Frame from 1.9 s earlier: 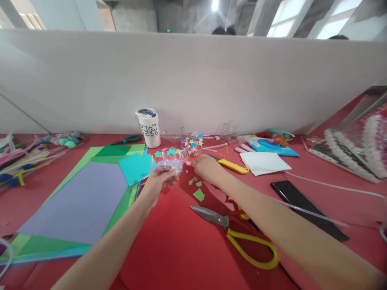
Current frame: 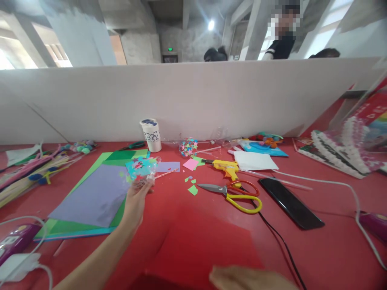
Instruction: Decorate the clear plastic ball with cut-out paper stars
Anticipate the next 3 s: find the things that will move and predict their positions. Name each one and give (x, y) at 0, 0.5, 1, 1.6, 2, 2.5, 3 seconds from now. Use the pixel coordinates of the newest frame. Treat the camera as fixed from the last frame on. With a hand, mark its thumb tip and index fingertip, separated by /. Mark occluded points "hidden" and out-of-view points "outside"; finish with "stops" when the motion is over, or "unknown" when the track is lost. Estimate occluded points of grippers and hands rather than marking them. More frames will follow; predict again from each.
clear plastic ball with paper stars: (141, 171) (112, 173) (91, 199) (141, 235) (92, 196) (136, 206) (143, 219)
red paper sheet: (192, 265) outside hidden outside hidden hidden hidden
light green paper scrap: (193, 190) (193, 190) (193, 190) (191, 191) (190, 192) (179, 214) hidden
left hand: (155, 179)/(152, 180) (131, 184)/(130, 182) (117, 215)/(121, 212) (140, 273)/(148, 238) (105, 226)/(105, 221) (140, 236)/(140, 234) (134, 255)/(135, 243)

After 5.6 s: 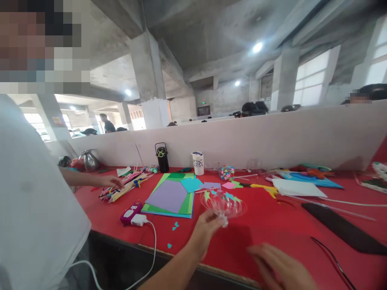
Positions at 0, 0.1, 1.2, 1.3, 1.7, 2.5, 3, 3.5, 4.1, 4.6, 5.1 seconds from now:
clear plastic ball with paper stars: (223, 205) (227, 217) (205, 199) (214, 202) (210, 197) (195, 174) (195, 170) (212, 190) (224, 192) (226, 192) (227, 190)
red paper sheet: (257, 224) (253, 239) (243, 244) (243, 244) (247, 246) (240, 244) stops
left hand: (227, 220)/(226, 216) (230, 228)/(228, 226) (211, 210)/(209, 211) (219, 214)/(215, 212) (210, 198)/(210, 196) (200, 179)/(197, 178) (201, 176)/(198, 175) (205, 188)/(206, 188) (221, 201)/(216, 189) (213, 199)/(213, 188) (211, 190)/(212, 185)
right hand: (259, 255)/(246, 242) (262, 252)/(252, 237) (248, 242)/(244, 243) (243, 236)/(239, 236) (239, 238)/(232, 231) (236, 205)/(235, 207) (197, 198)/(196, 194) unknown

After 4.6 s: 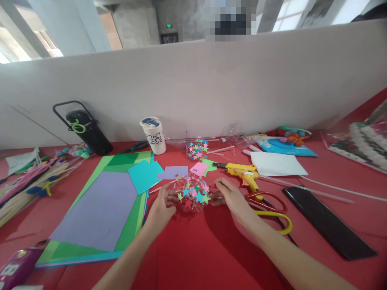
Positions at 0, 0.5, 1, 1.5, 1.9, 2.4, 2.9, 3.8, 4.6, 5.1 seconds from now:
scissors with yellow and red handles: (247, 206) (247, 206) (247, 206) (247, 206) (245, 205) (239, 215) stops
yellow hot glue gun: (243, 172) (243, 172) (243, 172) (243, 172) (243, 172) (243, 172) (249, 166) hidden (249, 237) (249, 237)
left hand: (172, 209)/(173, 186) (169, 197)/(171, 184) (164, 194)/(165, 182) (214, 217)/(216, 227) (216, 240)/(211, 242) (212, 245)/(217, 247) (219, 225)/(216, 214) (205, 219)/(202, 221) stops
right hand: (214, 183)/(216, 186) (216, 183)/(217, 186) (223, 182)/(222, 186) (221, 230)/(212, 228) (267, 212)/(250, 202) (256, 196)/(259, 201) (254, 177)/(254, 176) unknown

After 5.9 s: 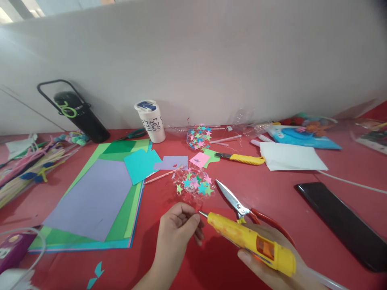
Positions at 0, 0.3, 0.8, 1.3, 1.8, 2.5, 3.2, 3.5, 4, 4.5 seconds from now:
yellow hot glue gun: (251, 240) (251, 239) (256, 190) stops
small red paper star: (198, 211) (198, 211) (208, 217) (217, 228) (219, 235) (209, 208) (205, 206) stops
left hand: (199, 213)/(196, 219) (198, 219)/(197, 222) (208, 218)/(204, 224) (217, 232)/(216, 241) (215, 240)/(218, 244) (207, 222)/(200, 204) (201, 216)/(203, 207) stops
right hand: (237, 244)/(238, 253) (236, 245)/(242, 259) (250, 198)/(261, 212) (238, 220)/(231, 217) (228, 236)/(223, 237) (216, 208)/(213, 211) (213, 209)/(209, 211) (213, 208)/(211, 211) (212, 207)/(210, 210) (211, 207)/(207, 208)

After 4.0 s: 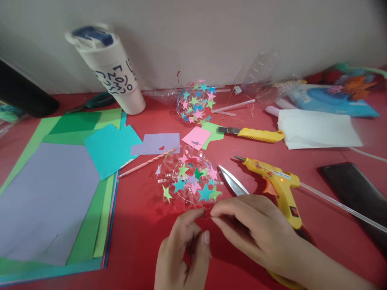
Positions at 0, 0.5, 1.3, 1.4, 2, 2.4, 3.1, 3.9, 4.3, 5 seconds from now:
clear plastic ball with paper stars: (190, 180) (190, 180) (190, 180) (190, 180) (190, 180) (190, 180) (190, 180) (188, 182) (188, 177) (212, 150)
small red paper star: (207, 213) (206, 211) (198, 217) (197, 218) (197, 213) (195, 208) (195, 205) (177, 194) (170, 189) (242, 140)
left hand: (202, 229)/(202, 212) (201, 229)/(203, 214) (197, 226)/(199, 212) (197, 226)/(198, 213) (196, 226)/(199, 212) (199, 228)/(192, 206) (196, 236)/(187, 205) (167, 193)/(170, 184) (186, 190)/(179, 174) (239, 186)/(215, 168)
right hand: (218, 218)/(215, 221) (217, 218)/(211, 220) (211, 221)/(205, 221) (209, 219)/(203, 220) (206, 218)/(204, 221) (206, 212)/(203, 217) (211, 210)/(203, 214) (225, 186)/(233, 203) (226, 192)/(222, 187) (274, 207)/(262, 196)

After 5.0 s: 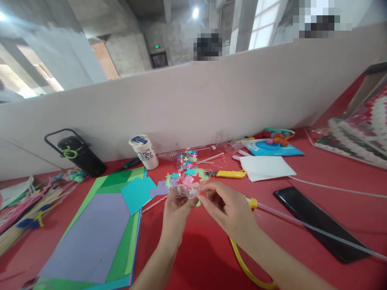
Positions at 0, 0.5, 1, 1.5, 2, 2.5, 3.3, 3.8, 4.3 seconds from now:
clear plastic ball with paper stars: (186, 183) (191, 181) (193, 182) (186, 184) (185, 184) (185, 184) (183, 188) (183, 189) (185, 192)
small red paper star: (197, 179) (204, 184) (204, 183) (183, 198) (182, 199) (181, 201) (179, 208) hidden hidden
left hand: (197, 195)/(191, 191) (201, 195)/(195, 192) (202, 196)/(197, 191) (193, 196)/(179, 191) unknown
right hand: (202, 197)/(201, 196) (203, 196)/(201, 199) (204, 197)/(199, 198) (201, 202)/(203, 201) (202, 203)/(201, 207) (198, 200)/(196, 202) (198, 212)/(195, 214) (203, 199)/(201, 200) (201, 204)/(204, 206)

